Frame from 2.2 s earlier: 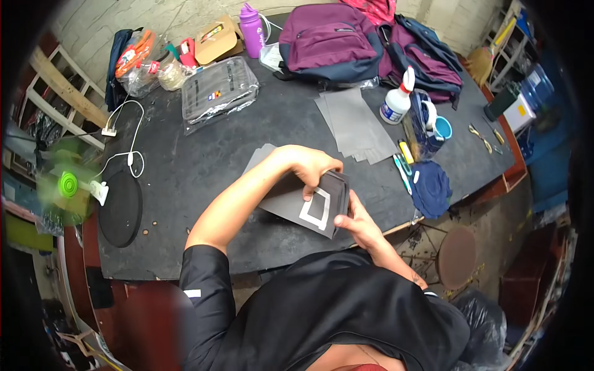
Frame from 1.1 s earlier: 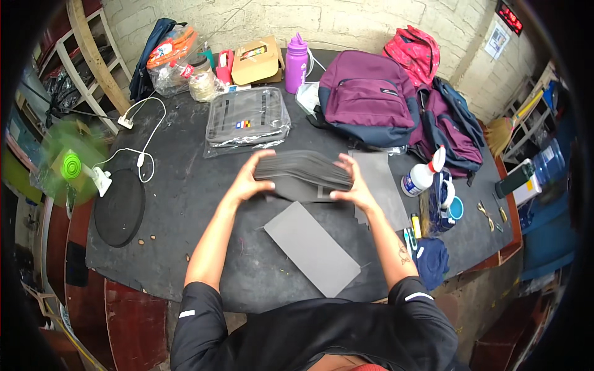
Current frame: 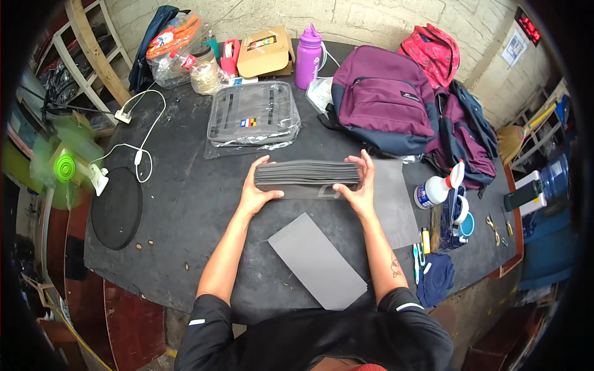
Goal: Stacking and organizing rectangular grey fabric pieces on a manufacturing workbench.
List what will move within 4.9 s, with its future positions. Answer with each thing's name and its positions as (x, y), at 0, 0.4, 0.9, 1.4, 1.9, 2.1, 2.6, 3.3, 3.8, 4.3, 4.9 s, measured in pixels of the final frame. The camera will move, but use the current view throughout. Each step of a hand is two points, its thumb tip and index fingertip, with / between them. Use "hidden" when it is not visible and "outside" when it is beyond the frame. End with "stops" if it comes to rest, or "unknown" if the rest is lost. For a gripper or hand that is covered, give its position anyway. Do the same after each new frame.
left hand: (285, 197)/(268, 156) (278, 199)/(270, 168) (281, 187)/(267, 153) (282, 188)/(265, 149) (278, 194)/(268, 165) (280, 192)/(262, 149) (281, 198)/(263, 159) (277, 190)/(263, 154) (276, 196)/(263, 151) (282, 193)/(265, 167) (282, 195)/(268, 165)
right hand: (331, 190)/(360, 151) (335, 197)/(344, 161) (329, 188)/(344, 152) (327, 189)/(343, 155) (325, 192)/(336, 163) (328, 189)/(340, 158) (325, 191)/(339, 165) (321, 198)/(337, 172) (326, 195)/(342, 158) (326, 192)/(340, 165) (326, 193)/(339, 166)

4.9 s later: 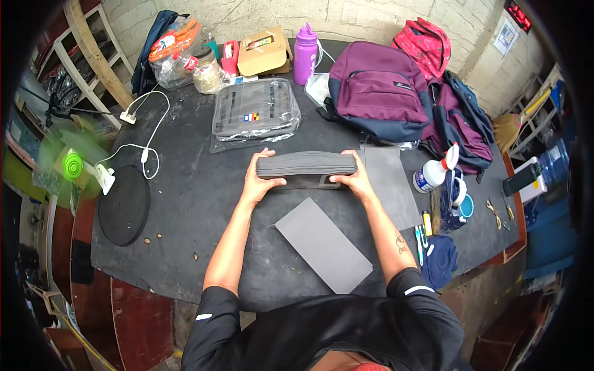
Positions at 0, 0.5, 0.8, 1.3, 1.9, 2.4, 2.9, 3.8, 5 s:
grey fabric stack with white square marking: (306, 169) (304, 167) (307, 164) (305, 165) (322, 138) (324, 141) (326, 150) (296, 147) (303, 170)
left hand: (287, 184)/(272, 155) (284, 188)/(265, 151) (279, 169)/(270, 141) (305, 152)/(319, 120) (321, 146)/(293, 118) (324, 148)/(306, 121) (324, 155)/(307, 129) (265, 140)/(280, 136) (280, 171)/(264, 153)
right hand: (329, 180)/(340, 154) (328, 180)/(339, 149) (330, 177)/(341, 155) (308, 167)/(316, 130) (324, 145)/(334, 116) (324, 146)/(332, 121) (322, 159)/(327, 132) (322, 165)/(334, 138) (331, 175)/(341, 152)

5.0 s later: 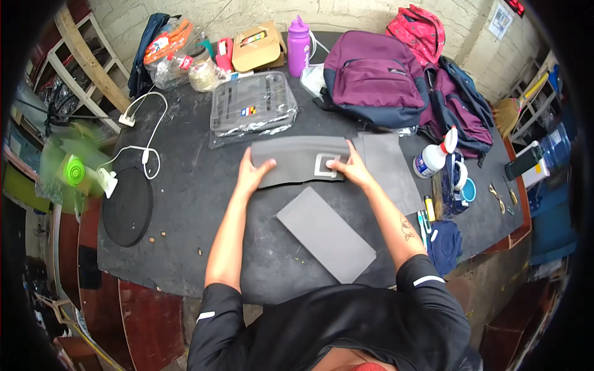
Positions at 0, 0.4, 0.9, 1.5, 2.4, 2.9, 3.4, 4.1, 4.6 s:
grey fabric stack with white square marking: (299, 160) (212, 217) (211, 241) stops
plain grey fabric stack: (326, 235) (326, 235) (326, 235) (325, 236) (324, 243) (339, 240) (336, 226) (341, 230) (339, 231)
left hand: (276, 163)/(259, 147) (196, 189)/(196, 178) (197, 215)/(195, 175) (314, 197)/(295, 179) (307, 228)/(289, 201) (315, 248)/(312, 212) (313, 239)/(292, 199) (321, 249)/(307, 206) (323, 246)/(302, 207)
right hand: (327, 164)/(336, 141) (242, 242)/(249, 227) (238, 278)/(246, 261) (361, 262)/(370, 253) (353, 263)/(369, 246) (360, 257)/(390, 217) (359, 251)/(384, 208) (367, 247)/(390, 215) (361, 247)/(386, 209)

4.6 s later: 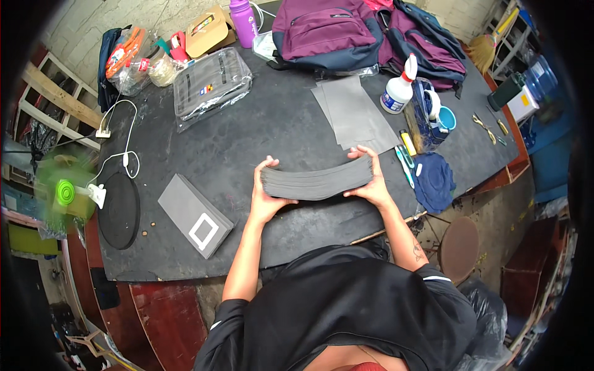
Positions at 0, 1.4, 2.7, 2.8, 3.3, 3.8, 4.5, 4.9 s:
left hand: (301, 197)/(272, 162) (328, 170)/(328, 156) (327, 185)/(332, 179) (327, 183)/(331, 179) (327, 185)/(332, 178) (326, 184)/(333, 181) stops
right hand: (342, 193)/(359, 149) (369, 170)/(366, 170) (354, 178)/(362, 178) (355, 178)/(364, 177) (362, 175)/(365, 178) (356, 179)/(361, 180) stops

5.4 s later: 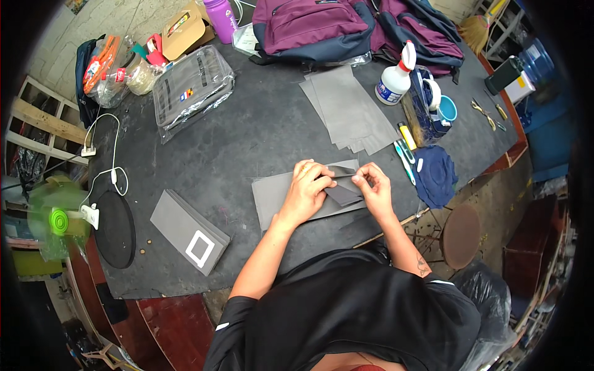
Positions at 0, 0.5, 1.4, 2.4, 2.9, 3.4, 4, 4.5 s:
right hand: (352, 178)/(358, 179) (353, 178)/(357, 178) (358, 171)/(357, 179) (351, 184)/(355, 182) (356, 178)/(358, 178) (367, 168)/(361, 175) (349, 184)/(357, 183) (354, 184)/(359, 182)

